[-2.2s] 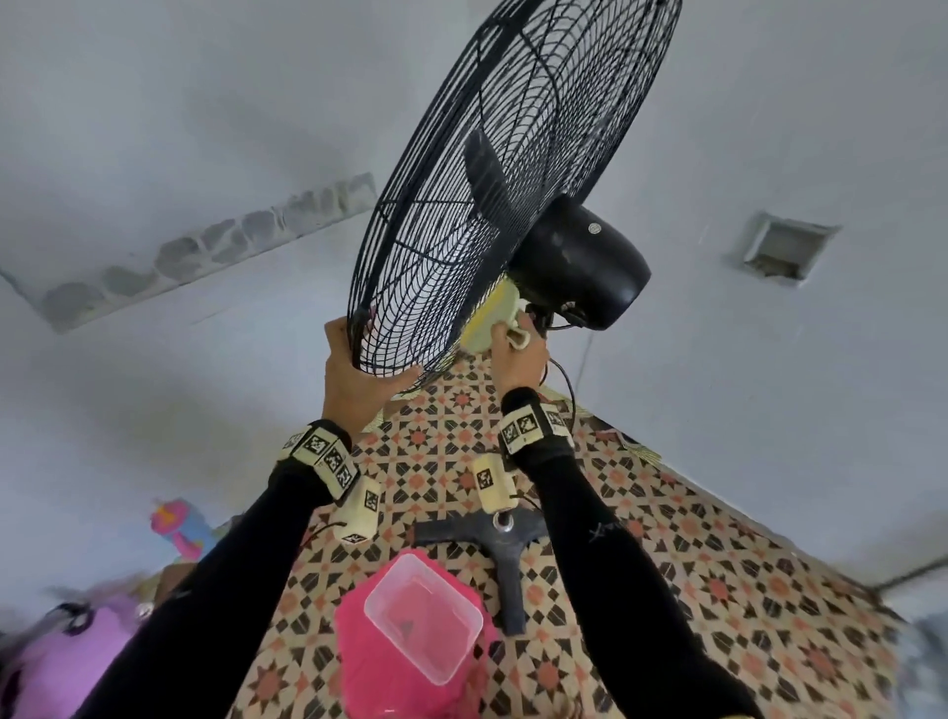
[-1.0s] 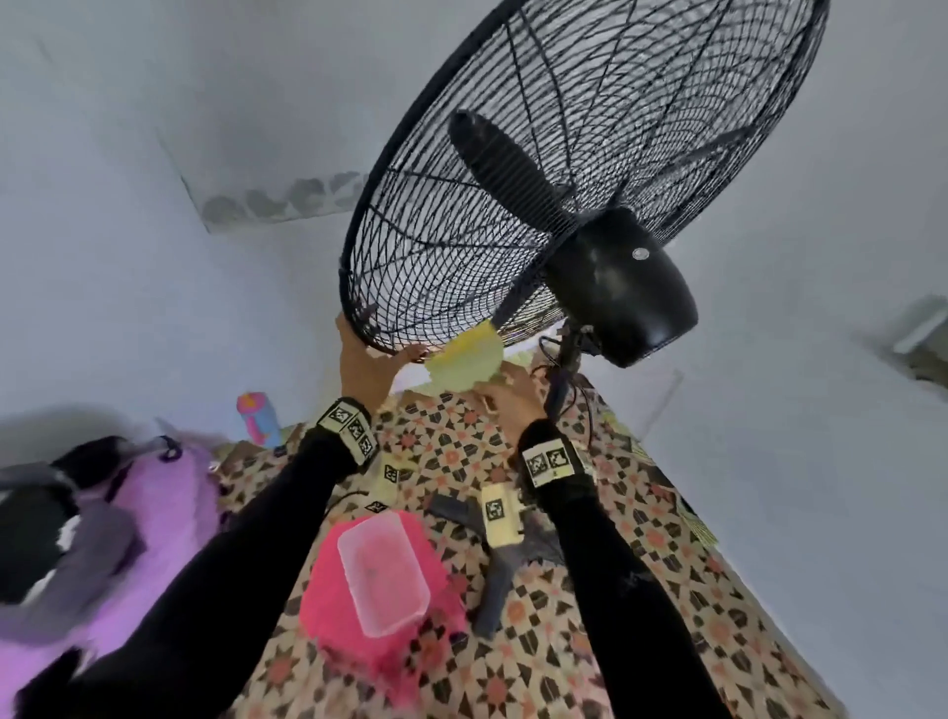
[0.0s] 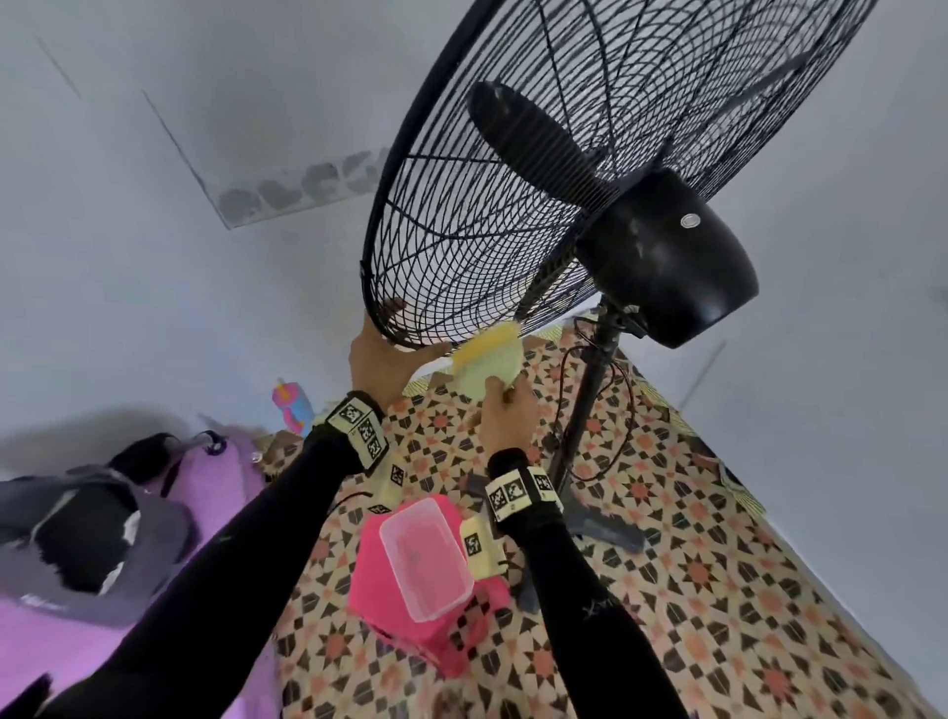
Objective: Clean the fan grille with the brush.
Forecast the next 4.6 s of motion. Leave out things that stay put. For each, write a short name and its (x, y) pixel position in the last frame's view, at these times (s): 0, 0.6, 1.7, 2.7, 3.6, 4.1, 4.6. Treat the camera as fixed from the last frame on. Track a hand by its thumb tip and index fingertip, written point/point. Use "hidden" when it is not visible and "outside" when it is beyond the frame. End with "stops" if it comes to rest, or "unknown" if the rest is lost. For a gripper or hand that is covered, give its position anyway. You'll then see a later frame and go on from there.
yellow hand brush: (487, 362) (435, 381) (473, 385) (493, 366) (465, 377) (497, 369) (514, 348)
left hand: (447, 343)/(398, 305) (434, 349)/(404, 314) (430, 348)/(400, 309) (452, 343)/(413, 315) (459, 344)/(429, 319) (460, 350)/(425, 326) (462, 342)/(412, 336)
right hand: (488, 379)/(489, 382) (421, 405)/(423, 402) (468, 412)/(468, 413) (476, 386)/(491, 387) (455, 398)/(463, 409) (482, 386)/(490, 389) (489, 367)/(499, 376)

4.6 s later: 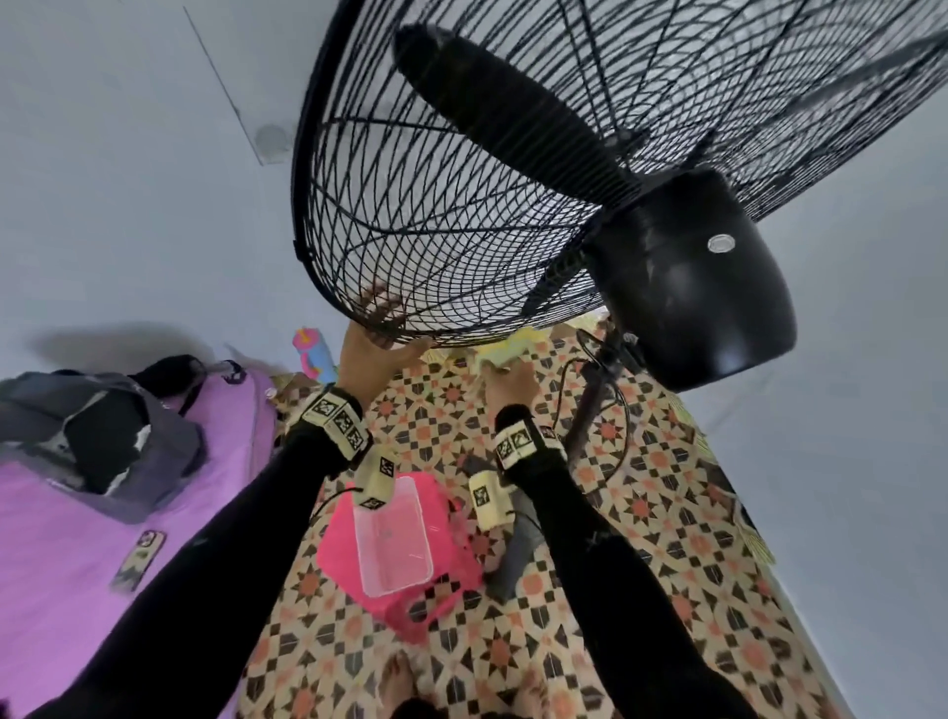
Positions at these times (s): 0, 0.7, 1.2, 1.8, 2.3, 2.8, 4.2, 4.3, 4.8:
yellow hand brush: (508, 348) (502, 367) (532, 353) (501, 343) (529, 337) (536, 322) (518, 327) (526, 329) (556, 320)
left hand: (438, 336)/(395, 317) (426, 342)/(386, 316) (449, 331)/(370, 317) (448, 331)/(376, 328) (451, 330)/(369, 331) (450, 331)/(380, 323) (447, 331)/(375, 326) (448, 330)/(374, 326) (450, 333)/(383, 326)
right hand: (476, 364)/(486, 375) (506, 379)/(513, 377) (516, 367)/(541, 363) (496, 370)/(499, 359) (516, 361)/(558, 346) (519, 351)/(531, 332) (520, 354)/(532, 333) (535, 359)/(542, 343) (556, 341)/(572, 328)

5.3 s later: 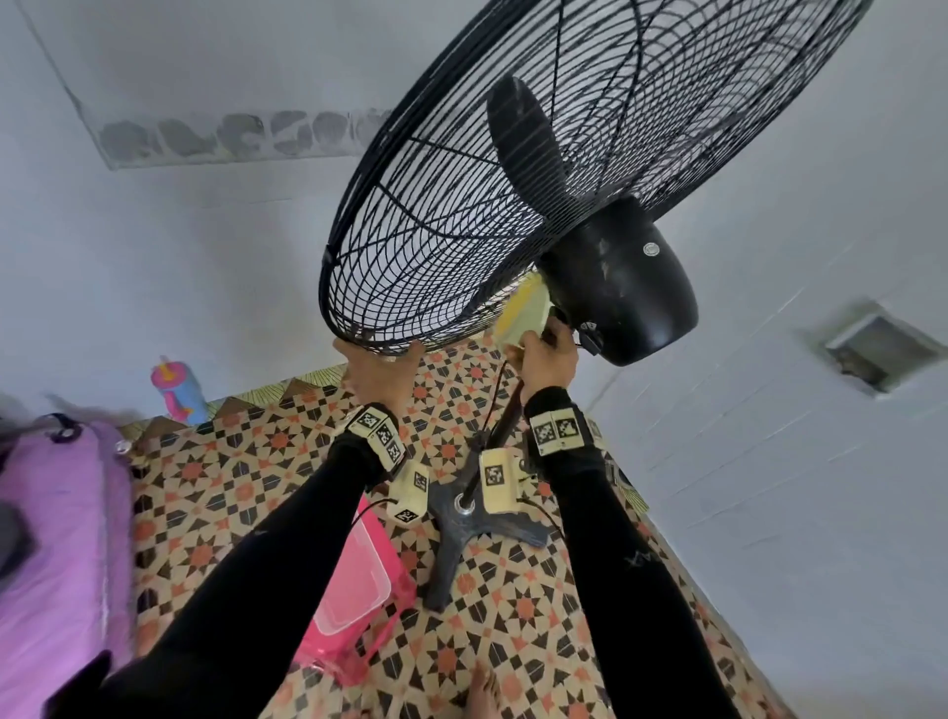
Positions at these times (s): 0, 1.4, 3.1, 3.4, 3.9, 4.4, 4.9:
yellow hand brush: (523, 311) (507, 318) (474, 344) (447, 362) (436, 361) (437, 363) (444, 372)
black pedestal fan: (564, 222) (569, 221) hidden (547, 208) (545, 208) (547, 210) (553, 210)
right hand: (525, 341)/(538, 321) (508, 343)/(523, 315) (476, 366)/(472, 359) (455, 384)/(453, 387) (436, 377)/(439, 371) (429, 373)/(431, 381) (439, 386)/(439, 392)

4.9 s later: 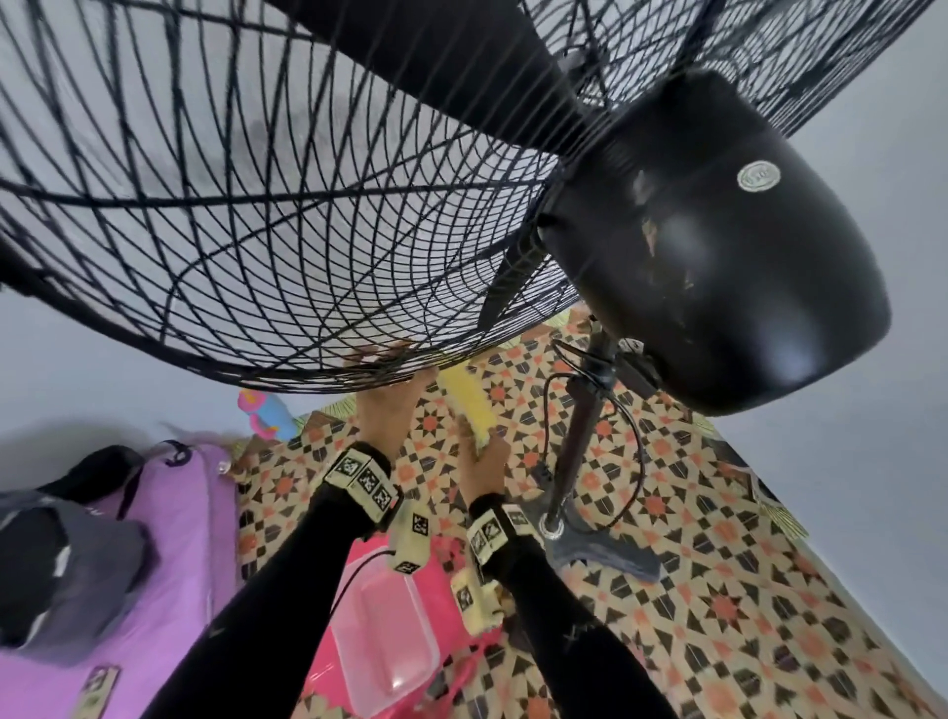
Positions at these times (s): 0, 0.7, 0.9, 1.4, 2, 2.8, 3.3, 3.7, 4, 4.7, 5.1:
yellow hand brush: (468, 400) (518, 388) (527, 343) (525, 348) (501, 359) (535, 344) (526, 343) (522, 346) (538, 347) (509, 364) (523, 349)
black pedestal fan: (590, 148) (587, 149) (586, 150) (595, 141) (601, 138) (605, 140) (597, 142) (599, 140) (605, 140) (610, 148) (603, 151)
left hand: (440, 363)/(407, 356) (442, 372)/(404, 363) (441, 374)/(408, 359) (441, 374)/(397, 355) (438, 376)/(400, 361) (439, 375)/(414, 368) (447, 371)/(417, 364) (445, 371)/(412, 360) (438, 373)/(410, 363) (437, 369)/(406, 361) (438, 372)/(408, 394)
right hand: (459, 420)/(466, 425) (498, 404)/(499, 414) (504, 373)/(510, 366) (493, 370)/(504, 367) (474, 390)/(476, 387) (504, 383)/(533, 358) (490, 369)/(510, 355) (498, 388)/(508, 366) (521, 386)/(522, 373) (503, 421)/(506, 402) (509, 401)/(519, 376)

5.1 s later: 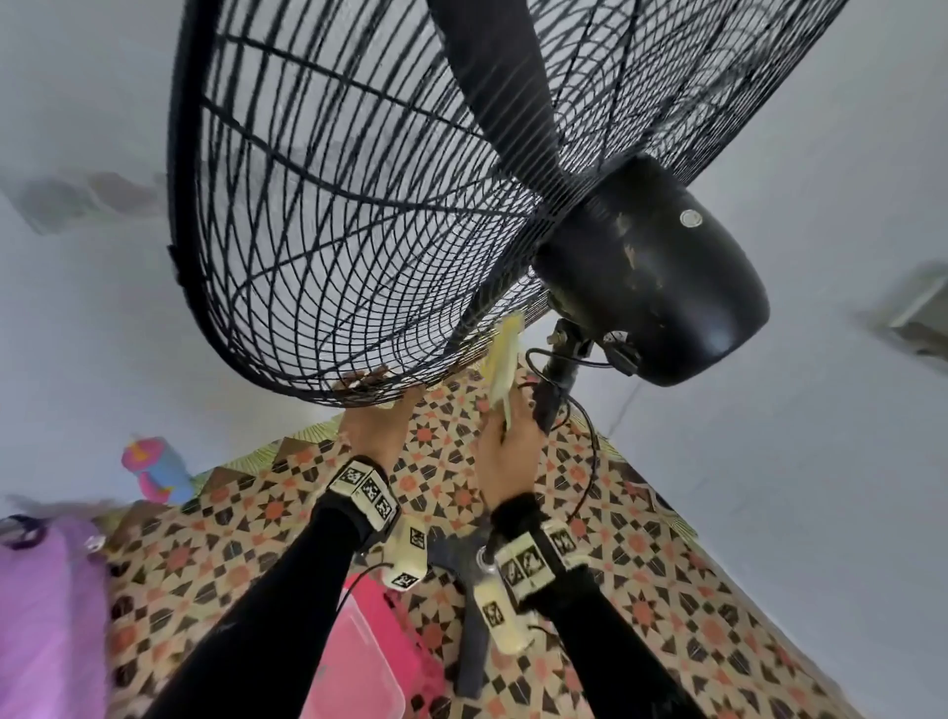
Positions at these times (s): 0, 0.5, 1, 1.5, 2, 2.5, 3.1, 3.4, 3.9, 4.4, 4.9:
yellow hand brush: (504, 359) (526, 325) (515, 325) (505, 337) (534, 331) (521, 324) (493, 359) (502, 359) (527, 331) (489, 367) (474, 378)
left hand: (417, 388)/(391, 408) (421, 388)/(384, 385) (417, 380)/(376, 383) (416, 386)/(392, 407) (425, 379)/(388, 396) (422, 383)/(386, 390) (423, 382)/(383, 386) (418, 389)/(392, 397) (423, 382)/(386, 383) stops
right hand: (494, 404)/(498, 383) (507, 355)/(524, 341) (495, 374)/(513, 344) (492, 401)/(509, 362) (506, 378)/(524, 351) (489, 370)/(511, 339) (490, 403)/(484, 389) (488, 393)/(500, 375) (505, 384)/(522, 360) (465, 389)/(473, 393) (454, 400)/(462, 395)

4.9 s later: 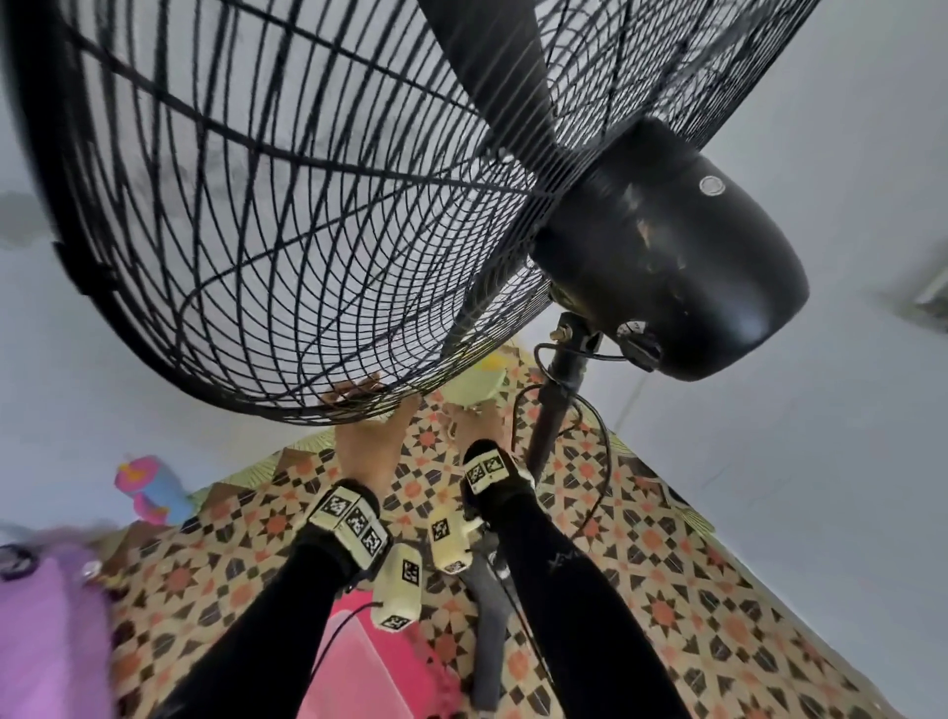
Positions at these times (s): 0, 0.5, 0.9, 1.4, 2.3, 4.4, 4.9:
yellow hand brush: (476, 381) (510, 365) (473, 389) (506, 391) (705, 172) (607, 394) (589, 370)
black pedestal fan: (563, 181) (565, 185) (562, 191) (616, 137) (669, 106) (622, 166) hidden
left hand: (414, 396)/(385, 389) (418, 396)/(392, 407) (442, 397)/(393, 422) (499, 414)/(500, 414) (724, 186)/(658, 238) (629, 435)/(612, 442) (608, 403)/(591, 405)
right hand: (455, 406)/(464, 399) (484, 388)/(490, 392) (463, 428)/(475, 422) (560, 307)/(547, 298) outside (947, 305)/(855, 326) unknown

